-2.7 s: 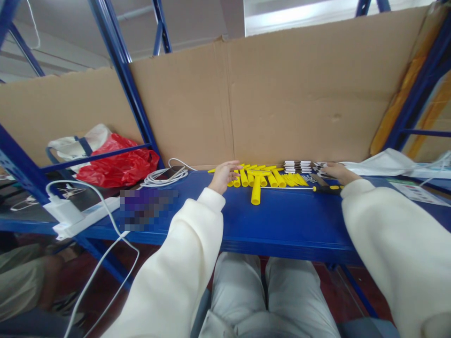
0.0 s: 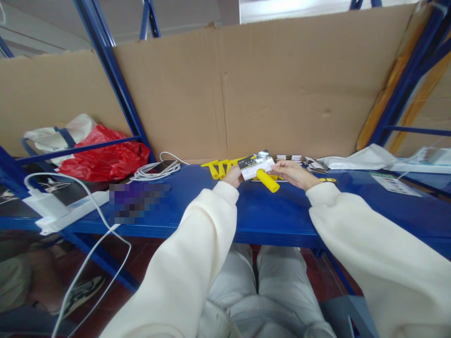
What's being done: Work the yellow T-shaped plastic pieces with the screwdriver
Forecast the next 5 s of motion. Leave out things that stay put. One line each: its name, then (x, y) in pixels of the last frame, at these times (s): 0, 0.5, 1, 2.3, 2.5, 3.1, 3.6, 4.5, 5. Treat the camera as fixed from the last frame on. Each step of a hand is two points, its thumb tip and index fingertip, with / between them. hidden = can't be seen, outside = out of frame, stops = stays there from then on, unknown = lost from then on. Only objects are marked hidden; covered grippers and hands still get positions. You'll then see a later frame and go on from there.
yellow T-shaped scraper, assembled: (266, 179) (275, 187) (276, 188) (415, 174) (395, 179) hidden hidden (392, 178) (392, 178)
black and white packaging card: (256, 165) (261, 156) (259, 162) (390, 147) (378, 151) (369, 158) (360, 153) (371, 155) (371, 155)
right hand: (266, 167)/(274, 168) (267, 161)/(277, 162) (264, 165)/(274, 162) (394, 162)/(384, 160) (380, 163)/(371, 160) (369, 173)/(362, 173) (354, 152)/(348, 151) (301, 172)/(296, 173) (298, 174)/(294, 176)

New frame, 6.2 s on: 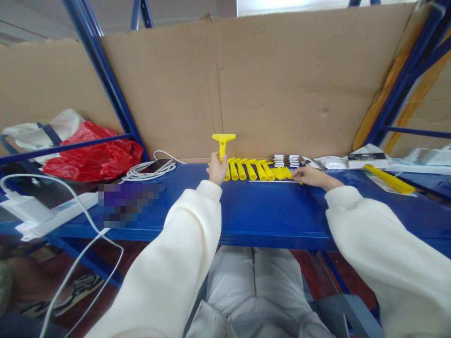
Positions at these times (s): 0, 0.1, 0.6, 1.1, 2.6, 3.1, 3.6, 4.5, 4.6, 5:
yellow T-shaped plastic handle: (222, 152) (224, 153) (231, 162) (244, 160) (250, 172) stops
gray metal scraper blade: hidden hidden hidden hidden (305, 172) (305, 173) (305, 173) (258, 167) stops
left hand: (224, 156)/(222, 155) (226, 157)/(224, 155) (233, 158)/(231, 157) (244, 164)/(245, 161) (252, 173)/(251, 171) stops
right hand: (294, 179)/(289, 180) (295, 178)/(289, 180) (297, 179)/(290, 180) (298, 180)/(292, 181) (310, 173)/(313, 174) (303, 177)/(310, 175) (304, 177)/(310, 175) (258, 169)/(266, 170) (261, 172)/(267, 172) (264, 176)/(267, 176)

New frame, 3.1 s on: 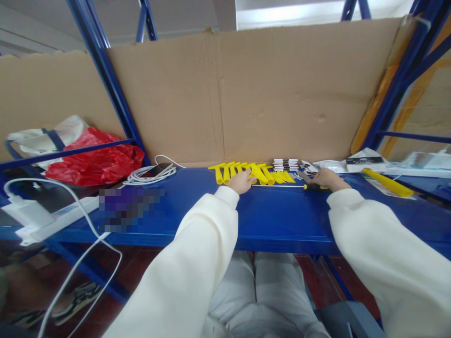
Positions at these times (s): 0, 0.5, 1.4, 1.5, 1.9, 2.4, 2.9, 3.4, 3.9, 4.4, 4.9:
yellow T-shaped plastic handle: (252, 176) (252, 176) (253, 176) (253, 176) (253, 176) (255, 177) (257, 177) (263, 181) (264, 182) (263, 182) (260, 179)
gray metal scraper blade: (305, 177) (305, 177) (259, 171) (260, 171) (262, 172) (263, 174) (264, 173) (272, 176) (272, 177) (270, 175) (266, 173)
left hand: (253, 177)/(252, 176) (253, 177)/(251, 176) (254, 178)/(254, 175) (254, 178)/(254, 175) (254, 178)/(254, 176) (255, 179)/(255, 172) (256, 179)/(262, 174) (262, 180)/(269, 175) (262, 181)/(271, 177) (259, 180)/(267, 175) (256, 177)/(264, 171)
right hand: (303, 181)/(310, 179) (304, 180)/(310, 178) (259, 173)/(267, 174) (262, 176)/(267, 176) (264, 180)/(267, 180) (264, 181)/(267, 181) (262, 179)/(268, 178) (265, 172)/(269, 172) (261, 171)/(270, 172) (265, 173)/(268, 172) (262, 176)/(268, 177)

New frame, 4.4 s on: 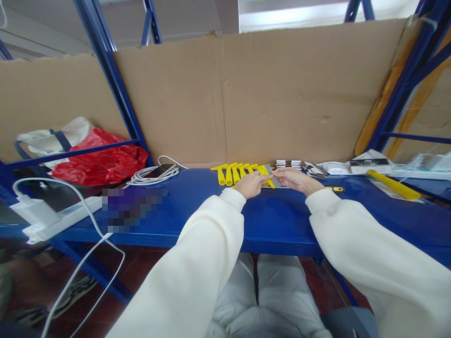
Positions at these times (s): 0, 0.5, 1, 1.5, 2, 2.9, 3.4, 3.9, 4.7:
small yellow clamp plate: hidden hidden hidden hidden hidden hidden (285, 177) (287, 174) (280, 169)
left hand: (262, 181)/(270, 176) (259, 178)/(266, 173) (259, 178)/(266, 173) (260, 179)/(266, 174) (258, 181)/(264, 175) (259, 183)/(265, 177) (259, 182)/(265, 176) (259, 181)/(265, 175) (260, 183)/(262, 168)
right hand: (268, 175)/(270, 173) (265, 177)/(271, 178) (271, 172)/(275, 174) (293, 178)/(289, 178) (286, 180)/(287, 180) (289, 180)/(288, 180) (290, 178)/(289, 178) (293, 172)/(292, 173) (274, 167)/(275, 165)

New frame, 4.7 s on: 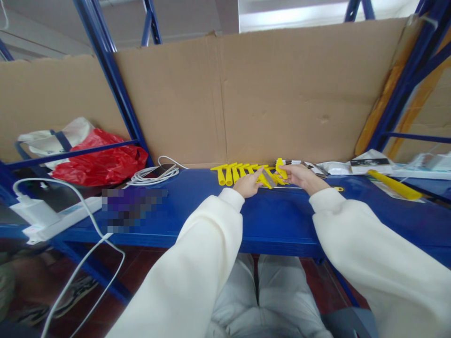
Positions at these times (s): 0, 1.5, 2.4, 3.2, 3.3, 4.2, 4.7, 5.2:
small yellow clamp plate: (280, 169) (268, 177) (269, 179) (271, 181) (272, 180) (273, 183) stops
left hand: (260, 183)/(262, 168) (263, 184)/(263, 166) (262, 180)/(267, 168) (263, 180)/(269, 175) (263, 181)/(269, 175) (266, 187)/(270, 183) stops
right hand: (274, 167)/(275, 165) (263, 177)/(270, 177) (264, 175)/(271, 170) (264, 176)/(266, 165) (275, 166)/(278, 159) (302, 178)/(295, 180) (298, 179)/(297, 180) (294, 178)/(296, 177)

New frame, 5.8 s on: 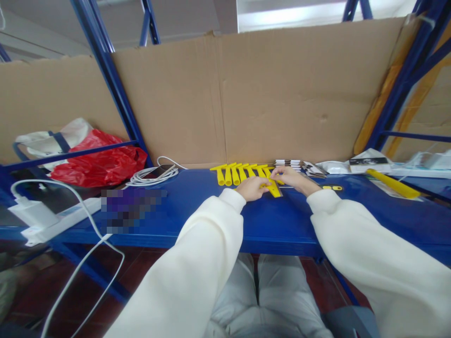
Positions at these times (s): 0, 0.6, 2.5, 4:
yellow T-shaped plastic handle: (267, 188) (267, 188) (260, 176) (251, 190)
small yellow clamp plate: (274, 188) (274, 189) (270, 171) (261, 170)
left hand: (267, 190)/(271, 186) (267, 190)/(271, 186) (258, 179)/(262, 164) (264, 181)/(260, 177)
right hand: (271, 178)/(271, 179) (270, 178)/(271, 176) (287, 170)/(286, 172) (277, 174)/(278, 176)

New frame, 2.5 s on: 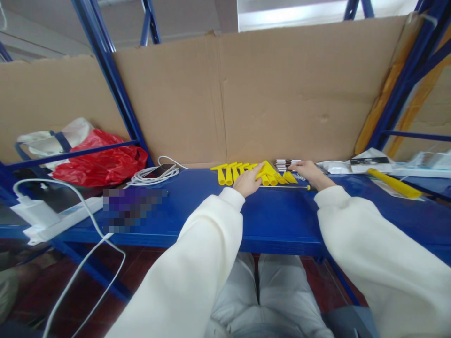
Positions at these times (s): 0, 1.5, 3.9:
yellow T-shaped plastic handle: (260, 176) (251, 189) (247, 187)
small yellow clamp plate: (270, 171) (261, 169) (252, 169)
black and yellow screwdriver: (309, 188) (309, 188) (301, 179)
left hand: (258, 178)/(262, 164) (264, 180)/(260, 176) (256, 178)/(253, 175)
right hand: (287, 169)/(286, 172) (277, 174)/(279, 175) (317, 183)/(312, 179)

